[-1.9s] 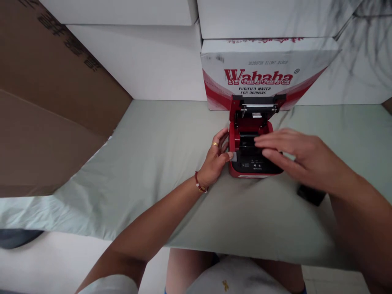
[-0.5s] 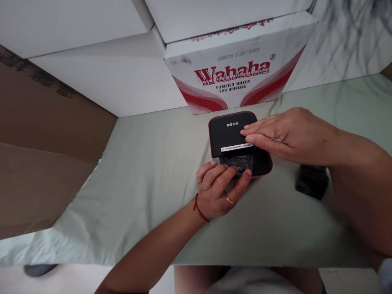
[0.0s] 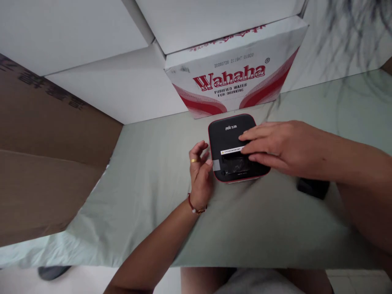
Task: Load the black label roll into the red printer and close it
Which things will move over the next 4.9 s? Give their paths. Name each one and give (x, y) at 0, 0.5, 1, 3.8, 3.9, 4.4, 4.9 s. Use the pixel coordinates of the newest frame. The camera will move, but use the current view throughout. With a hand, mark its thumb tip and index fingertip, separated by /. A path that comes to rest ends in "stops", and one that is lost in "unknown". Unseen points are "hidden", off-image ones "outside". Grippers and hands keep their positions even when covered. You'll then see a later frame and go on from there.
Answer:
black label roll: (235, 166) (238, 168) (235, 169) (273, 184) stops
black label roll: (313, 187) (313, 187) (313, 187) (240, 148) (236, 150) (230, 148) (234, 165)
left hand: (208, 160)/(203, 144) (218, 164)/(202, 130) (221, 164)/(204, 129) (207, 150)/(202, 159) (205, 155)/(204, 154) (244, 195)/(251, 181) (245, 192)/(262, 188)
right hand: (251, 153)/(244, 160) (269, 177)/(252, 182) (249, 176)/(250, 189) (236, 143)/(230, 137) (236, 142)/(230, 139) (241, 115)/(235, 118) (259, 131)/(242, 132)

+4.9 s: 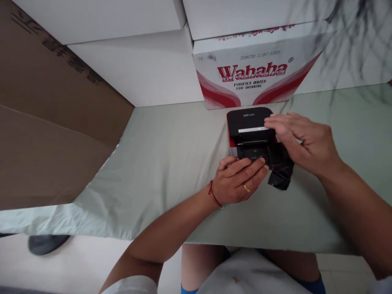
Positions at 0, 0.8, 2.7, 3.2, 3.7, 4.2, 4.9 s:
black label roll: (282, 174) (282, 174) (282, 174) (266, 156) (251, 139) (248, 131) (248, 134)
black label roll: (252, 153) (253, 157) (327, 167) (324, 199) stops
left hand: (257, 180)/(278, 174) (232, 149)/(226, 130) (234, 153)/(231, 143) (227, 148)/(225, 138) (263, 184)/(275, 165) (257, 176)/(274, 167) (259, 177)/(275, 170)
right hand: (281, 122)/(262, 124) (270, 172)/(255, 164) (326, 152)/(321, 147) unknown

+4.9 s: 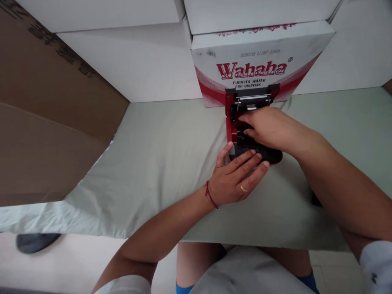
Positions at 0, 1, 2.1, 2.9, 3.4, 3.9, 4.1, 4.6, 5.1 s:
black label roll: (246, 133) (252, 151) (260, 152) (245, 137) (245, 136) (307, 144) (292, 165) (290, 176) (290, 176)
black label roll: (316, 199) (316, 199) (316, 199) (316, 199) (316, 199) (316, 199) (316, 199) (317, 167) (278, 137)
left hand: (255, 176)/(271, 170) (263, 178)/(275, 171) (233, 151)/(220, 116) (223, 137)/(222, 123) (226, 134)/(225, 129) (226, 139)/(224, 128) (228, 141)/(226, 128) stops
right hand: (247, 130)/(241, 131) (272, 146)/(255, 142) (273, 170)/(261, 168) (255, 134)/(251, 133) (254, 134)/(246, 129) (310, 134)/(304, 135) (297, 149)/(294, 149) (323, 164)/(318, 154) (270, 136)/(264, 126)

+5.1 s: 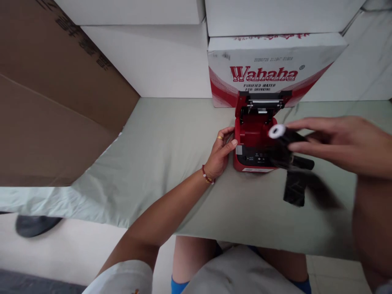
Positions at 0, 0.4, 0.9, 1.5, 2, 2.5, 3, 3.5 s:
black label roll: (287, 140) (253, 136) (254, 137) (258, 154) (258, 154) (256, 159) (256, 145) (251, 138)
left hand: (235, 140)/(234, 130) (248, 169)/(243, 140) (262, 179)/(274, 170) (263, 175)/(272, 174) (258, 179)/(276, 176) (237, 153)/(228, 128) (236, 151)/(225, 119) (238, 153)/(233, 132)
right hand: (277, 140)/(271, 129) (260, 133)/(252, 126) (278, 108)/(269, 109) (283, 138)/(269, 132) (278, 152)/(264, 139) (276, 163)/(260, 156) (273, 167)/(257, 167) (260, 135)/(253, 133)

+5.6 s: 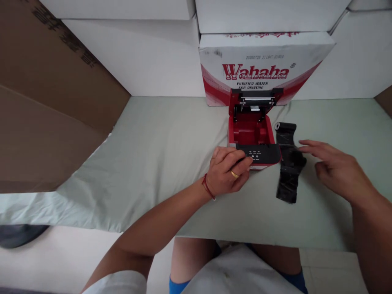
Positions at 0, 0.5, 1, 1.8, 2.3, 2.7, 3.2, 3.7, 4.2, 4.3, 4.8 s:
black label roll: (289, 180) (281, 170) (267, 153) (250, 131) (247, 136) (248, 137) (251, 151) (256, 151) (255, 153) (254, 150) (248, 138)
left hand: (247, 166)/(252, 161) (246, 166)/(253, 161) (248, 172)/(258, 168) (252, 172)/(263, 163) (257, 176)/(270, 166) (257, 176)/(275, 168) (259, 178)/(275, 170) (250, 173)/(257, 157) (229, 149)/(222, 120) (230, 147)/(222, 118) (229, 136)/(225, 125)
right hand: (316, 162)/(297, 150) (293, 163)/(286, 160) unknown

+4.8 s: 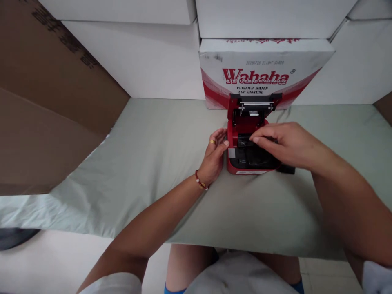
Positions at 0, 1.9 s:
black label roll: (247, 144) (321, 189)
black label roll: (287, 169) (297, 143)
right hand: (253, 139)/(248, 144) (307, 152)/(292, 139)

